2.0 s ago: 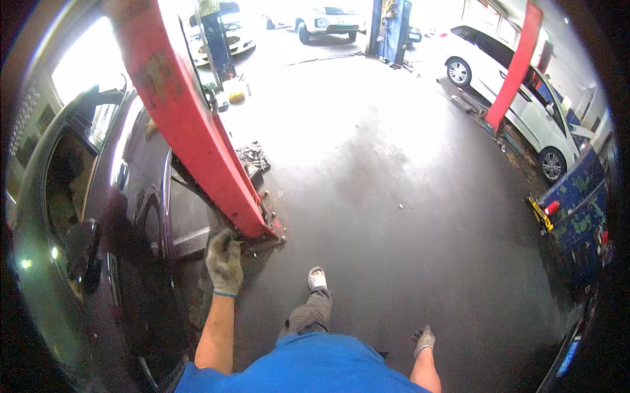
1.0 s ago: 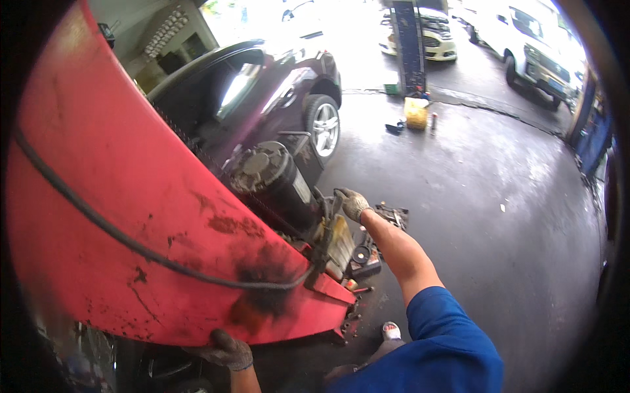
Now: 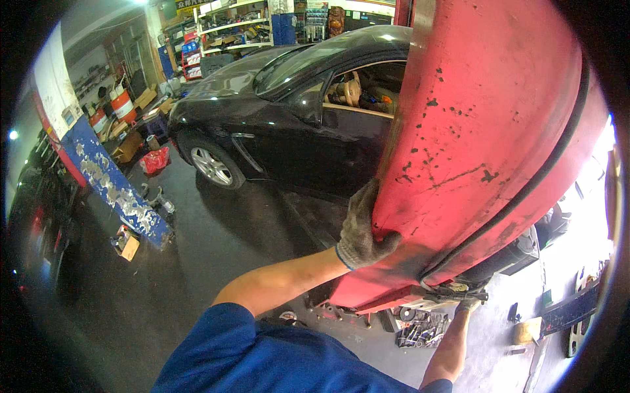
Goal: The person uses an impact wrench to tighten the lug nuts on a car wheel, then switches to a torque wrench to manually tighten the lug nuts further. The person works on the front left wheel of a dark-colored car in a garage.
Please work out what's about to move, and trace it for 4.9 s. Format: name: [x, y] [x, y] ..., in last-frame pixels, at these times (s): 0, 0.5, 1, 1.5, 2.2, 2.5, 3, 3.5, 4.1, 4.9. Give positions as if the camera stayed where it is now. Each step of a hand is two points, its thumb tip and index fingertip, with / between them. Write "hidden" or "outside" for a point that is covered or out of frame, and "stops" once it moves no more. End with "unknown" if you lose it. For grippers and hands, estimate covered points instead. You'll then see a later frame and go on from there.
left hand: [395, 231]/[374, 185] [395, 232]/[373, 186] [396, 231]/[372, 184] [396, 232]/[371, 183] [400, 236]/[378, 187] [369, 244]/[376, 200] [235, 211]/[245, 205] [153, 224]/[151, 230] [152, 199]/[153, 205] [140, 154]/[138, 157]
right hand: [473, 283]/[479, 278] [472, 281]/[477, 277] [471, 281]/[476, 277] [470, 281]/[473, 278] [466, 294]/[471, 291] [417, 319]/[423, 317] [321, 301]/[327, 302] [253, 185]/[256, 186] [179, 146]/[181, 150] [167, 111]/[168, 115]

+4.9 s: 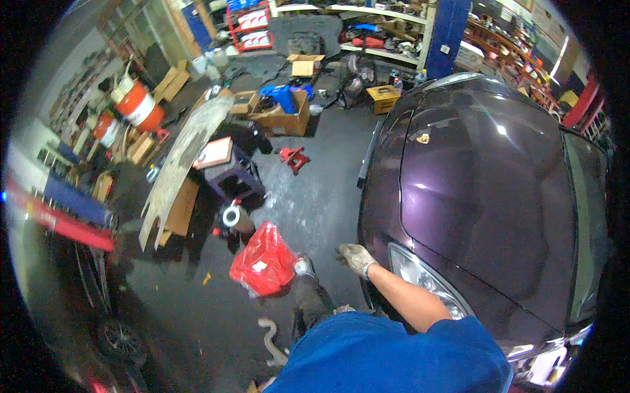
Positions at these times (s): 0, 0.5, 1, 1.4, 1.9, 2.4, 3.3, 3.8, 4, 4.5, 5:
long chrome torque wrench with orange collar: hidden hidden hidden [473, 122] [473, 122] [473, 122] [473, 122] [473, 122] [479, 126] [476, 110] [465, 105]
left hand: [289, 350]/[284, 350] [222, 185]/[222, 191] [268, 158]/[267, 159] [301, 93]/[302, 94] [362, 57]/[363, 57] [389, 53]/[390, 54] [452, 77]/[448, 78] [448, 83]/[447, 88] [446, 83]/[445, 88] [456, 87]/[452, 91] [468, 123]/[468, 127]
right hand: [341, 249]/[339, 252] [366, 188]/[360, 196] [377, 113]/[372, 118] [397, 94]/[392, 100] [427, 90]/[423, 91] [455, 77]/[452, 80] [470, 91]/[466, 94] [467, 122]/[466, 125] [470, 123]/[467, 125] [465, 102]/[461, 102] [450, 88]/[449, 91]

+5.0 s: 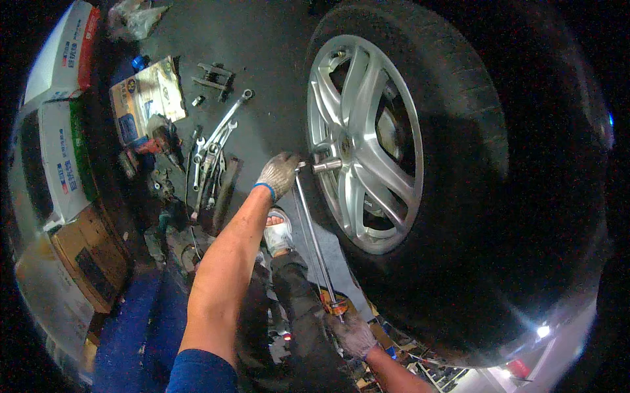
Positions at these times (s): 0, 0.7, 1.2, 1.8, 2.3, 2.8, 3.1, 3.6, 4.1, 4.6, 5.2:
long chrome torque wrench with orange collar: [315, 246] [314, 230] [308, 224] [327, 243] [324, 245] [318, 237] [317, 238] [318, 260] [349, 264] [331, 242] [317, 235]
chrome lug socket: [328, 165] [330, 166] [330, 164] [331, 164] [328, 163] [329, 157] [329, 161] [324, 176] [345, 172] [349, 172] [340, 155]
left hand: [293, 171]/[293, 162] [308, 170]/[306, 161] [314, 173]/[307, 162] [321, 167]/[313, 165] [314, 165]/[309, 162] [317, 165]/[309, 164] [311, 169]/[309, 165] [310, 182]/[304, 181] [346, 172]/[335, 173] [340, 174]/[331, 171] [335, 170]/[323, 165]
right hand: [334, 324]/[330, 313] [321, 281]/[321, 280] [309, 273]/[311, 271] [340, 319]/[352, 312] [329, 302]/[341, 301] [320, 283]/[330, 282] [320, 288]/[329, 291] [334, 336]/[342, 332] [364, 355]/[371, 354] [329, 296]/[335, 297] [316, 260]/[322, 256]

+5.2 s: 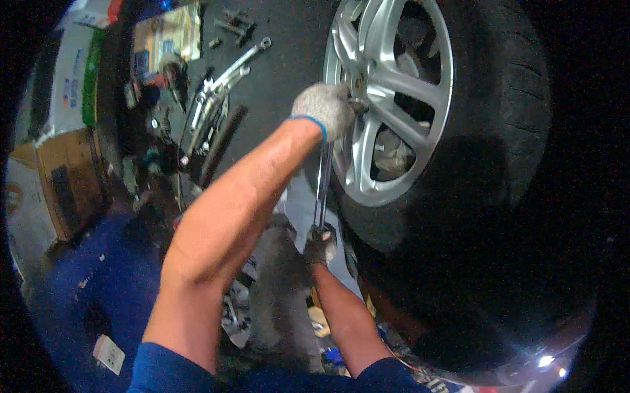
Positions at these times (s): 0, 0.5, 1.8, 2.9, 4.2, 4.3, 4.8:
long chrome torque wrench with orange collar: [323, 182] [339, 179] [382, 188] [339, 166] [363, 152] [360, 149] [343, 155]
chrome lug socket: [359, 106] [385, 119] [384, 82] [365, 76] [365, 58] [365, 56] [357, 65]
left hand: [355, 105]/[342, 103] [373, 119]/[362, 109] [384, 82]/[372, 89] [362, 76]/[349, 73] [361, 66]/[338, 65] [359, 66]/[334, 63] [351, 121]/[334, 127]
right hand: [313, 227]/[320, 225] [316, 214]/[320, 211] [380, 310]/[390, 302] [329, 242]/[335, 248] [371, 262]/[384, 258] [368, 256]/[382, 254] [340, 252]/[352, 247]

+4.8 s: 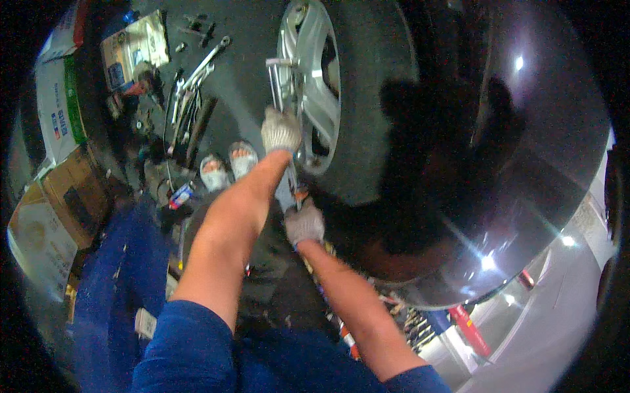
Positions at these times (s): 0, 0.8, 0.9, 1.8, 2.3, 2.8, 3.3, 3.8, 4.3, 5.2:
long chrome torque wrench with orange collar: [285, 138] [279, 139] [274, 141] [291, 148] [288, 141] [278, 136] [274, 125] [281, 130] [279, 160] [290, 179]
chrome lug socket: [291, 63] [289, 60] [276, 65] [291, 78] [290, 77] [290, 71] [291, 65] [301, 69] [290, 94] [300, 100]
left hand: [289, 111]/[277, 115] [280, 112]/[271, 118] [273, 115]/[265, 122] [293, 124]/[284, 129] [290, 118]/[280, 123] [283, 119]/[273, 121] [281, 120]/[272, 117] [296, 76]/[279, 71] [281, 95]/[278, 90] [299, 103]/[290, 95]
right hand: [289, 211]/[299, 206] [286, 212]/[298, 211] [285, 214]/[299, 214] [292, 214]/[301, 213] [290, 206]/[298, 207] [281, 182]/[284, 186] [277, 172]/[281, 175] [275, 173]/[282, 167] [283, 220]/[290, 207] [293, 250]/[303, 236]

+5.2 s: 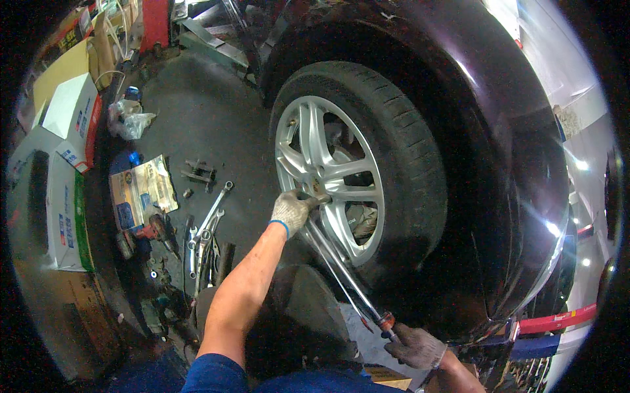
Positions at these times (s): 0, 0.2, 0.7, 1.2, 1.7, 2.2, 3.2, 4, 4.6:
long chrome torque wrench with orange collar: [346, 275] [357, 271] [329, 267] [345, 261] [322, 265] [313, 266] [303, 259] [286, 271] [190, 233]
chrome lug socket: [321, 199] [324, 202] [324, 202] [331, 201] [324, 200] [322, 200] hidden [307, 219] [307, 219]
left hand: [322, 199]/[309, 202] [329, 200]/[317, 204] [323, 201]/[314, 199] [326, 200]/[311, 203] [326, 201]/[317, 197] [319, 200]/[317, 198] [310, 210]/[300, 205] [273, 229]/[257, 215] [295, 244]/[281, 231]
right hand: [387, 350]/[389, 333] [401, 343]/[400, 334] [353, 330]/[355, 322] [395, 338]/[395, 338] [335, 304]/[336, 302] [308, 280]/[312, 281] [300, 286]/[307, 288] [311, 304]/[315, 301] [221, 261]/[227, 259]

